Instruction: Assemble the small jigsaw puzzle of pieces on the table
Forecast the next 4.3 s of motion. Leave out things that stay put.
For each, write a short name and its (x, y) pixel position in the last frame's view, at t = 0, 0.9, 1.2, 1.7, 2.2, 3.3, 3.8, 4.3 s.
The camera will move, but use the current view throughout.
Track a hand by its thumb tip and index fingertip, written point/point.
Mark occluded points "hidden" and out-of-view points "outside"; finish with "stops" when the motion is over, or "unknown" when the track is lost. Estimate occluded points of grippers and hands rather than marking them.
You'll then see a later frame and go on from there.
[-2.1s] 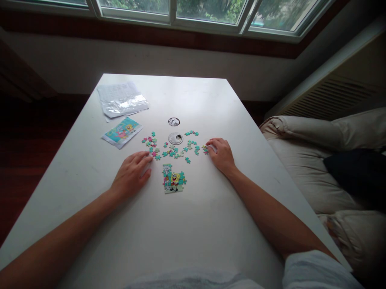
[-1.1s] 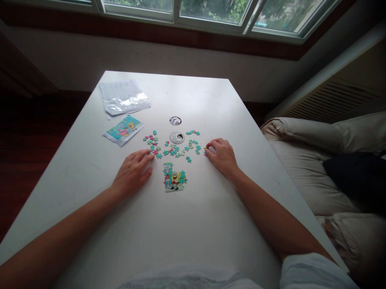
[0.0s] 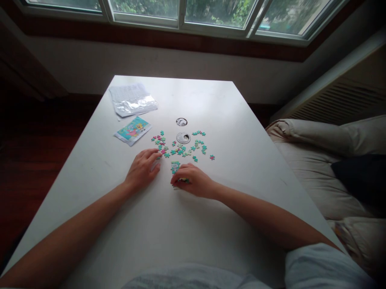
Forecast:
left hand: (158, 163)/(163, 156) (158, 164)/(162, 157) (167, 178)/(165, 180) (172, 184)/(170, 184) (173, 184)/(172, 184) (169, 187)/(172, 188) (172, 189)/(174, 187) (177, 194)/(177, 192)
right hand: (175, 184)/(173, 186) (172, 178)/(168, 180) (182, 168)/(181, 170) (179, 172)/(178, 172) (178, 172)/(178, 172) (180, 170)/(181, 172) (182, 166)/(183, 168) (182, 165)/(182, 167)

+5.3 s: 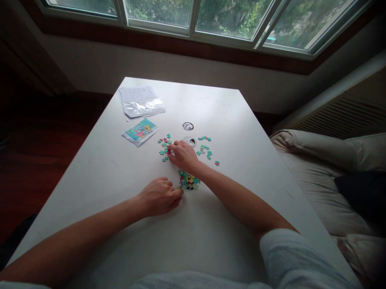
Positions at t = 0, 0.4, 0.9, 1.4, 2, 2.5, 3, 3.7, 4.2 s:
pink puzzle piece: (169, 153) (170, 152) (178, 166) (179, 173) (179, 173) (179, 174) (179, 170) (182, 165) (183, 165)
left hand: (179, 197)/(176, 197) (181, 201)/(178, 198) (181, 199)/(181, 192) (181, 199)/(179, 189) (180, 198)/(180, 189) (180, 198)/(180, 189) (180, 198)/(181, 186) stops
right hand: (170, 154)/(169, 152) (170, 155)/(169, 154) (179, 168)/(177, 165) (181, 174)/(179, 175) (179, 174)/(179, 175) (180, 175)/(175, 175) (180, 169)/(180, 169) (185, 162)/(181, 160) (184, 164)/(185, 161)

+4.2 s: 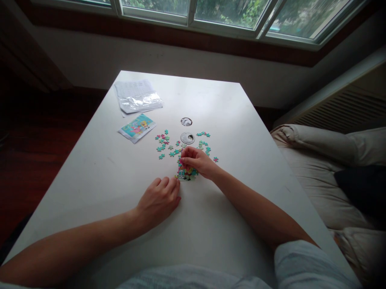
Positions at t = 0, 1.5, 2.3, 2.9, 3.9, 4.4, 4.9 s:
pink puzzle piece: (180, 161) (180, 161) (175, 160) (170, 158) stops
pink puzzle piece with dark markings: hidden hidden hidden (167, 143) (165, 142) (168, 145) (182, 168)
left hand: (177, 195)/(179, 182) (176, 193)/(177, 184) (183, 200)/(188, 190) stops
right hand: (181, 161)/(182, 158) (182, 161)/(179, 160) (179, 159)/(176, 159) (184, 150)/(180, 152) (168, 144)/(164, 143) (171, 146)/(169, 146) (183, 167)/(179, 167)

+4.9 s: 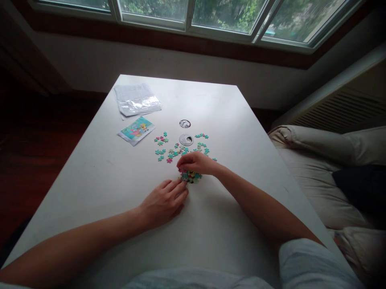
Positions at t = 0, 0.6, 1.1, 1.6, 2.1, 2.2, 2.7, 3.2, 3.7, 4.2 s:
partly assembled SpongeBob puzzle: (191, 175) (192, 182) (192, 185) (189, 183) (185, 177) (185, 176) (186, 171) stops
pink puzzle piece with dark markings: (180, 169) (197, 166) (196, 166) (195, 166) (195, 166) (195, 166) (195, 166) (195, 166) hidden hidden
bright pink puzzle piece: (162, 138) (162, 138) (162, 138) (162, 138) (162, 138) (162, 138) (162, 137) (168, 151) (174, 168) (175, 170)
left hand: (182, 203)/(188, 194) (185, 206)/(187, 202) (186, 209)/(187, 204) (185, 205)/(185, 202) (180, 199)/(183, 196) (180, 198)/(183, 195) stops
right hand: (182, 168)/(178, 169) (198, 165)/(195, 166) (195, 163)/(192, 164) (182, 147)/(179, 146) (168, 141)/(166, 138) (164, 140)/(163, 136) (163, 139)/(161, 136) (172, 151)/(167, 151) (177, 168)/(173, 168) (176, 171)/(174, 172)

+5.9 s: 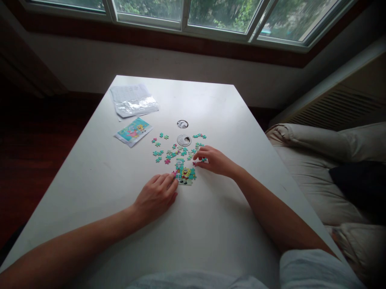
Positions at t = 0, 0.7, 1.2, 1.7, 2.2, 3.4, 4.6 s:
pink puzzle piece: (167, 161) (167, 161) (167, 161) (167, 161) (167, 161) (166, 159) (176, 171)
pink puzzle piece with dark markings: (194, 164) (188, 165) (175, 170) (176, 171) (176, 171) stops
left hand: (175, 192)/(179, 182) (176, 194)/(181, 183) (175, 194)/(182, 184) (175, 195)/(181, 185) (175, 194)/(181, 185) (176, 196)/(182, 185) (177, 170)/(176, 170)
right hand: (197, 164)/(195, 162) (190, 166)/(190, 166) (178, 169)/(177, 169) (176, 168)/(176, 169) (175, 169)/(175, 170) (168, 160)/(165, 160) (185, 169)/(185, 170)

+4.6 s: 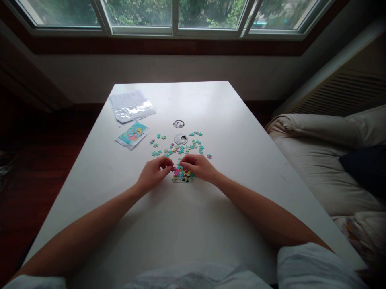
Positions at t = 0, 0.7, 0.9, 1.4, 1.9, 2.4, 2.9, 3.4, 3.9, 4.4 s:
pink puzzle piece: (173, 168) (173, 171) (173, 172) (173, 172) (172, 173) (171, 173) (171, 174) (172, 173) (171, 173) (170, 177)
left hand: (174, 167)/(173, 167) (171, 171)/(173, 171) (171, 172)/(176, 172) (173, 174)/(175, 171) (170, 175)/(175, 174) (170, 176)/(173, 175) (171, 176)/(175, 173) (171, 174)/(174, 173) (171, 174)/(174, 173) (170, 176)/(170, 176)

